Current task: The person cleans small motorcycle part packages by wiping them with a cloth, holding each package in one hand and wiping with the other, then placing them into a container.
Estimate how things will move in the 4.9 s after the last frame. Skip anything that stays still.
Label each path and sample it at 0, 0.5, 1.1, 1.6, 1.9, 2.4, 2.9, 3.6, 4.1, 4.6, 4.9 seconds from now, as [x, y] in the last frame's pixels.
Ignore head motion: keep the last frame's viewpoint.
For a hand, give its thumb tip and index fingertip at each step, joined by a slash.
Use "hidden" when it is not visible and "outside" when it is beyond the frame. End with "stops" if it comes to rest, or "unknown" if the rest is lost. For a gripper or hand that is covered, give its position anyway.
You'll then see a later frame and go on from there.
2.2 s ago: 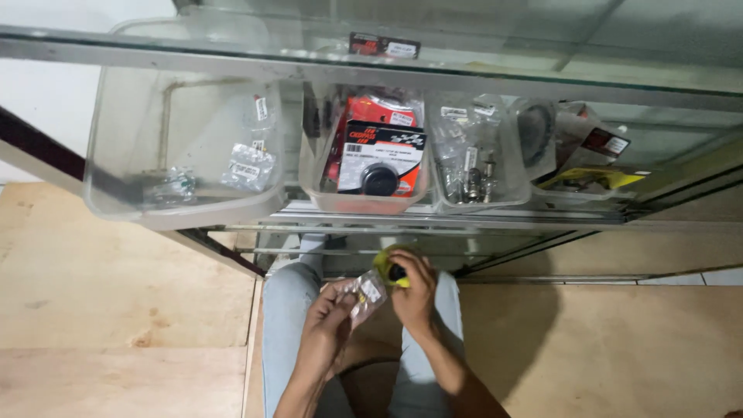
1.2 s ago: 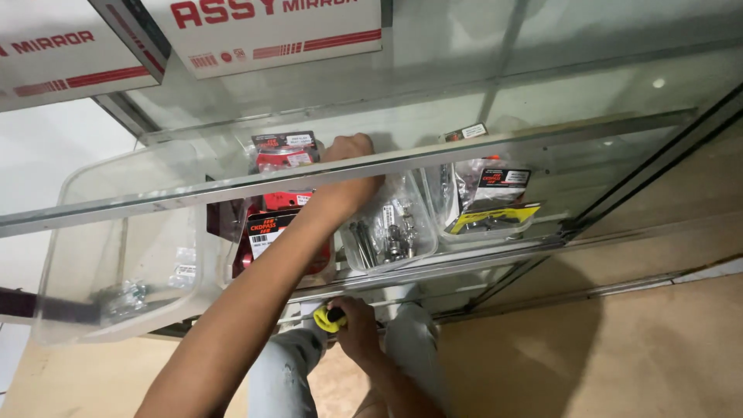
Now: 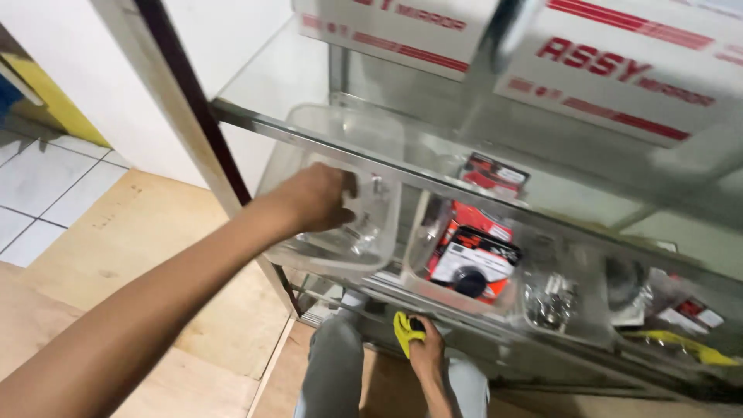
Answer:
yellow and black cloth: [407, 331] [407, 336] [413, 327] [448, 391] [490, 359] [502, 370] [501, 380] outside [493, 406] [500, 391] outside
small clear packet with green and metal parts: [362, 240] [369, 207] [370, 345] [434, 363] [440, 378] [444, 402] [448, 410] [439, 406] [441, 416] outside [433, 405]
left hand: [350, 218]/[350, 196] [370, 206]/[368, 195] [367, 350]/[377, 347] [421, 363]/[436, 354] [420, 371]/[437, 363] [420, 391]/[441, 388] [423, 416]/[447, 400] outside/[450, 399] outside/[444, 402] outside/[449, 409] outside/[444, 405]
right hand: [418, 338]/[412, 317] [417, 343]/[411, 321] [419, 337]/[418, 313] outside/[444, 415] [492, 387]/[485, 372] [504, 407]/[495, 388] [506, 412]/[492, 395] outside outside outside/[495, 396] outside

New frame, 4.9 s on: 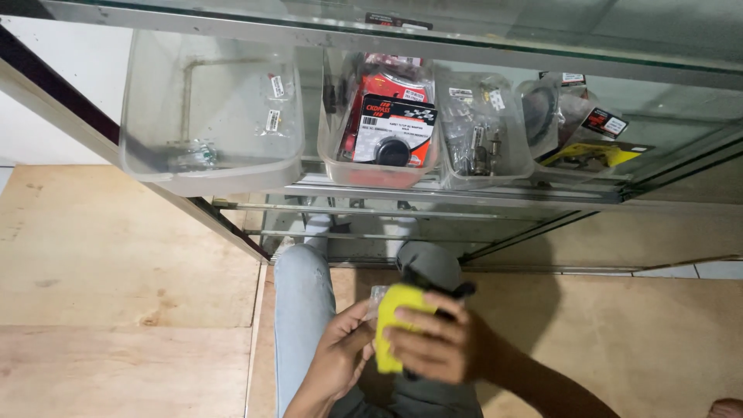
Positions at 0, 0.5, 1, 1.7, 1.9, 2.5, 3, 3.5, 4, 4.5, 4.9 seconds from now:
yellow and black cloth: [402, 325] [393, 348] [412, 325] [401, 324] [424, 268] [432, 269] [432, 265] [439, 261] [429, 286] [418, 294] [398, 332]
small clear packet with green and metal parts: [378, 301] [378, 302] [377, 304] [375, 301] [383, 314] [380, 317] [392, 326] [390, 325] [381, 320] [376, 319] [372, 308]
left hand: [379, 327]/[393, 299] [375, 327]/[388, 300] [368, 321]/[381, 294] [375, 329]/[389, 299] [374, 330]/[387, 301] [370, 334]/[384, 304] [377, 349]/[391, 309] [373, 340]/[387, 310] [375, 326]/[387, 313] [364, 331]/[376, 310] [376, 336]/[390, 304]
right hand: [405, 358]/[399, 356] [391, 382]/[382, 382] [405, 351]/[408, 344] [398, 353]/[395, 342] [429, 298]/[420, 283] [443, 287]/[430, 277] [445, 278]/[430, 269] [452, 279]/[438, 268] [424, 314]/[420, 306] [419, 318]/[410, 315] [397, 365]/[391, 355]

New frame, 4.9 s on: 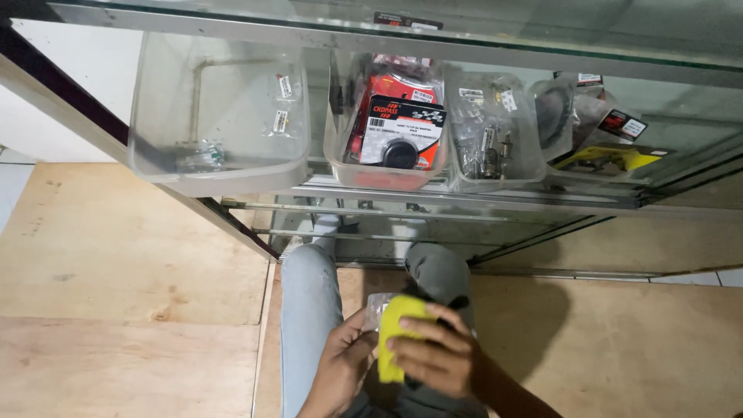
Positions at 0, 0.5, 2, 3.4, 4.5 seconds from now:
yellow and black cloth: [402, 334] [400, 337] [426, 293] [407, 317] [411, 307]
right hand: [401, 368]/[394, 358] [401, 371]/[395, 364] [434, 305]/[421, 297] [408, 337]/[403, 331] [413, 334]/[404, 320]

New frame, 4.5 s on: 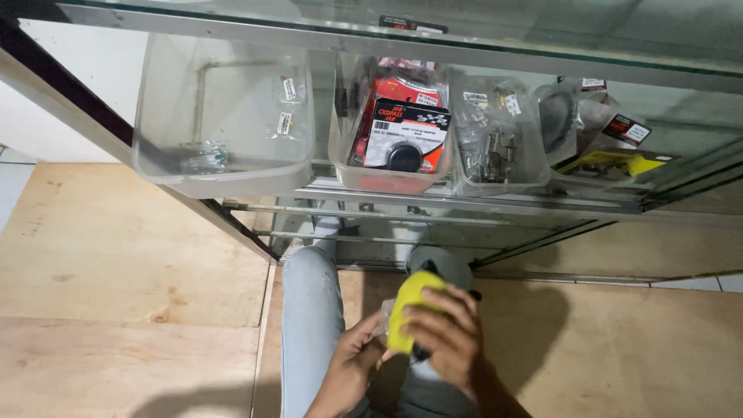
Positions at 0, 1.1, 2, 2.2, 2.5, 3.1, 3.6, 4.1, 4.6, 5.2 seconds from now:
yellow and black cloth: [412, 310] [410, 314] [401, 335] [421, 299] [408, 325] [396, 331] [428, 335] [408, 353] [428, 327] [434, 306]
small clear packet with green and metal parts: [387, 317] hidden [380, 301] [383, 312] [379, 306] [378, 306] [378, 318] [389, 314] [367, 299] [383, 307]
left hand: [389, 344]/[400, 306] [388, 348]/[404, 319] [376, 326]/[386, 293] [377, 332]/[388, 298] [376, 327]/[386, 295] [380, 339]/[392, 304] [366, 317]/[380, 311] [371, 331]/[365, 281] [355, 302]/[368, 280] [373, 326]/[387, 297]
right hand: [414, 337]/[405, 323] [410, 336]/[402, 328] [396, 362]/[396, 355] [417, 315]/[415, 314] [410, 347]/[407, 336] [396, 359]/[393, 345] [432, 326]/[421, 282] [425, 354]/[404, 325] [441, 350]/[425, 328] [429, 323]/[429, 319]

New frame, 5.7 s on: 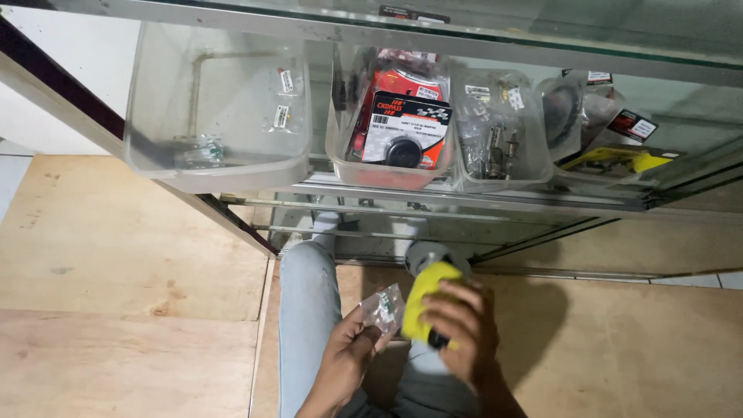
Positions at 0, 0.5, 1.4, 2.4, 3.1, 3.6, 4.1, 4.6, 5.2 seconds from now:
yellow and black cloth: [428, 302] [436, 286] [418, 287] [410, 318] [438, 287] [443, 291] [422, 292] [420, 283] [415, 299]
small clear packet with green and metal parts: [383, 310] [384, 313] [393, 335] [382, 312] [394, 331] [392, 341] [403, 343] [401, 339] [375, 315]
left hand: [379, 336]/[387, 298] [377, 336]/[386, 296] [384, 354]/[395, 303] [382, 338]/[393, 300] [382, 348]/[399, 316] [377, 357]/[400, 327] [389, 363]/[410, 329] [386, 357]/[408, 322] [374, 335]/[384, 299]
right hand: [426, 318]/[423, 313] [447, 306]/[431, 296] [421, 308]/[414, 300] [403, 341]/[402, 333] [438, 313]/[431, 303] [451, 315]/[438, 303] [421, 323]/[414, 312] [421, 304]/[415, 297] [424, 317]/[411, 308]

